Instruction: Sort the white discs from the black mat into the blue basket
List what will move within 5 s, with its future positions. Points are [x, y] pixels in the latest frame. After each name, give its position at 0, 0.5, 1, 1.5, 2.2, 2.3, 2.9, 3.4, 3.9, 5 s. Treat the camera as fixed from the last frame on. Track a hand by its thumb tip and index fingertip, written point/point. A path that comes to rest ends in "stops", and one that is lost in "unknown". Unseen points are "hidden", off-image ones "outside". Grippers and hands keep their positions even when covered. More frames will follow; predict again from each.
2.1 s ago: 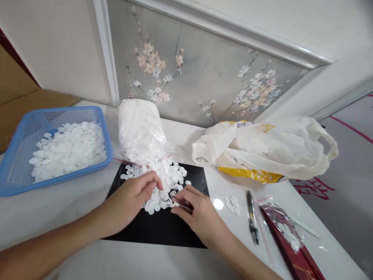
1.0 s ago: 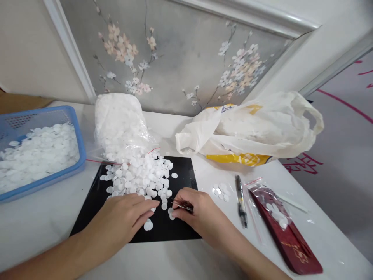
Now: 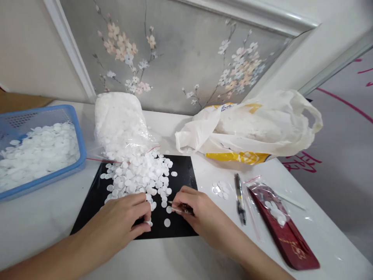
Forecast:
red-handled thread snips: [182, 208] [176, 219] [207, 187] [193, 193] [178, 205] [178, 205] [179, 205] [179, 205] [223, 171] [183, 204]
small white disc: hidden hidden [168, 223] [174, 198] [171, 201] [170, 201] [172, 201] [172, 201] hidden hidden
left hand: [145, 221]/[143, 226] [143, 217]/[155, 213] [163, 219]/[167, 223] [177, 194]/[174, 197] [176, 203]/[182, 209] [176, 203]/[183, 209] [177, 200]/[178, 211] [177, 201]/[180, 212] [170, 184]/[171, 195] [147, 229]/[152, 228]
right hand: [181, 209]/[176, 218] [174, 228]/[171, 228] [196, 183]/[196, 190] [197, 194]/[182, 173] [184, 208]/[172, 191] [184, 207]/[172, 192] [183, 209]/[172, 193] [183, 210]/[171, 194] [214, 178]/[202, 176] [175, 210]/[175, 213]

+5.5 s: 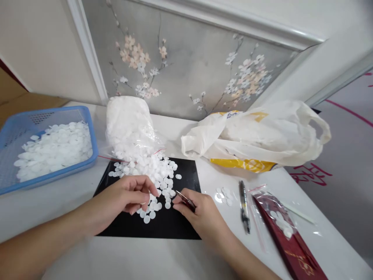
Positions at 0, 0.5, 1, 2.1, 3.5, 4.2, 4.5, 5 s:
red-handled thread snips: [186, 201] [181, 205] [187, 213] [163, 203] [173, 199] [167, 213] [174, 200] [161, 213]
handful of white discs: hidden hidden hidden hidden [130, 213] [135, 213] [137, 212] [141, 210]
left hand: [151, 197]/[154, 197] [143, 221]/[144, 226] [142, 197]/[137, 196] [138, 201]/[131, 208] [143, 202]/[135, 206] [144, 186]/[137, 209] [151, 226]/[156, 234] [136, 206]/[137, 204]
right hand: [176, 203]/[177, 208] [172, 213]/[170, 216] [183, 229]/[184, 224] [159, 211]/[166, 214] [165, 210]/[164, 208] [160, 224]/[168, 224] [163, 211]/[167, 211] [154, 221]/[156, 220]

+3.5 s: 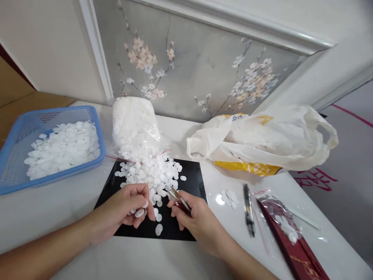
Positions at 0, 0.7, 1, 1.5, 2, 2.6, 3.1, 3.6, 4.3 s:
red-handled thread snips: [179, 200] [174, 213] [181, 201] [168, 213] [183, 197] [170, 203] [179, 197] [182, 194] [171, 205]
handful of white discs: [139, 212] [143, 212] [145, 211] [148, 210] [150, 208] [138, 205] [139, 205] [118, 205] [143, 207]
small white disc: hidden hidden hidden hidden hidden hidden [163, 204] [173, 210] hidden
left hand: [152, 202]/[144, 205] [152, 186]/[145, 208] [158, 226]/[162, 233] [143, 205]/[144, 203] [154, 213]/[152, 218] [154, 207]/[151, 211] [157, 203]/[157, 202] [139, 183]/[125, 200] [144, 210]/[146, 214]
right hand: [172, 210]/[170, 208] [167, 224]/[175, 224] [170, 212]/[174, 211] [160, 221]/[163, 220] [173, 207]/[172, 208] [154, 212]/[157, 212] [161, 205]/[170, 209] [171, 209]/[177, 207] [160, 208]/[168, 218]

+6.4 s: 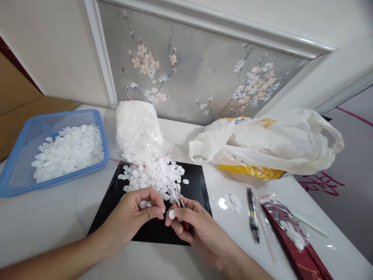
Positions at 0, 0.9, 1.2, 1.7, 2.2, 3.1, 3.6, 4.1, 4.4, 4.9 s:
red-handled thread snips: [180, 205] [184, 206] [210, 192] [180, 198] [180, 197] [185, 198] [188, 189] [187, 190] [175, 210] [181, 202]
handful of white discs: [145, 205] [142, 221] [134, 223] [139, 210] [140, 206] [143, 203] [144, 203] [143, 209] stops
small white disc: hidden hidden hidden hidden [157, 204] [162, 203] [162, 204] [149, 205] hidden hidden
left hand: [168, 209]/[162, 215] [160, 193]/[169, 213] [162, 203]/[170, 202] [153, 187]/[159, 194] [158, 205]/[162, 202] [165, 198]/[156, 210] [164, 200]/[156, 212] [153, 202]/[147, 206] [144, 211]/[137, 203] [161, 219]/[161, 223]
right hand: [169, 209]/[173, 218] [163, 212]/[166, 207] [195, 181]/[200, 196] [167, 196]/[167, 197] [165, 203]/[169, 208] [167, 197]/[171, 207] [173, 195]/[182, 200] [168, 197]/[178, 203] [167, 212]/[164, 215] [173, 209]/[172, 213]

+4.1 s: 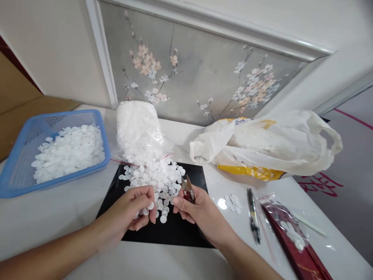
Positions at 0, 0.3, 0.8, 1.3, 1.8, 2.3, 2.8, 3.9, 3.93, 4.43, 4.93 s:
red-handled thread snips: [188, 191] [176, 211] [183, 203] [183, 196] [169, 213] [183, 197] [203, 181] [210, 197] [209, 197] [194, 198] [205, 199]
handful of white discs: [145, 210] [145, 211] [146, 213] [146, 214] [150, 205] [153, 213] [149, 212] hidden hidden hidden [170, 206]
left hand: [155, 203]/[149, 206] [146, 211]/[138, 203] [162, 220]/[163, 224] [155, 220]/[156, 225] [153, 206]/[148, 205] [162, 201]/[158, 211] [156, 201]/[157, 204] [177, 208]/[181, 211] [177, 208]/[180, 210] [176, 208]/[176, 215] [179, 208]/[175, 218]
right hand: [170, 198]/[179, 203] [168, 213]/[165, 216] [175, 210]/[174, 213] [177, 210]/[174, 207] [167, 225]/[167, 225] [168, 208]/[177, 206] [190, 184]/[194, 189] [205, 208]/[203, 206] [204, 207]/[201, 205] [189, 202]/[191, 206] [197, 205]/[192, 208]

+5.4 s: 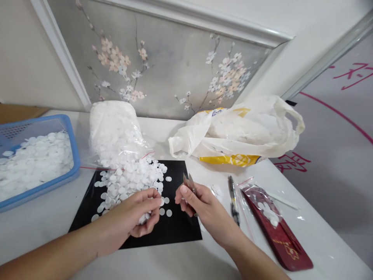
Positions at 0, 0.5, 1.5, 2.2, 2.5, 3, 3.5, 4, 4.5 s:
red-handled thread snips: [190, 187] [135, 200] [181, 188] [191, 187] [172, 200] [192, 203] [200, 201] stops
handful of white discs: [145, 218] [143, 213] [141, 203] [146, 205] [143, 203] [160, 215] hidden hidden hidden
small white disc: hidden hidden [160, 198] [166, 203] [162, 199] [182, 198] [194, 198] stops
right hand: [177, 186]/[176, 204] [140, 208]/[129, 218] [162, 189]/[164, 191] [184, 191]/[174, 188] [179, 206]/[170, 184] [199, 212]/[189, 190] [207, 209]/[196, 189] stops

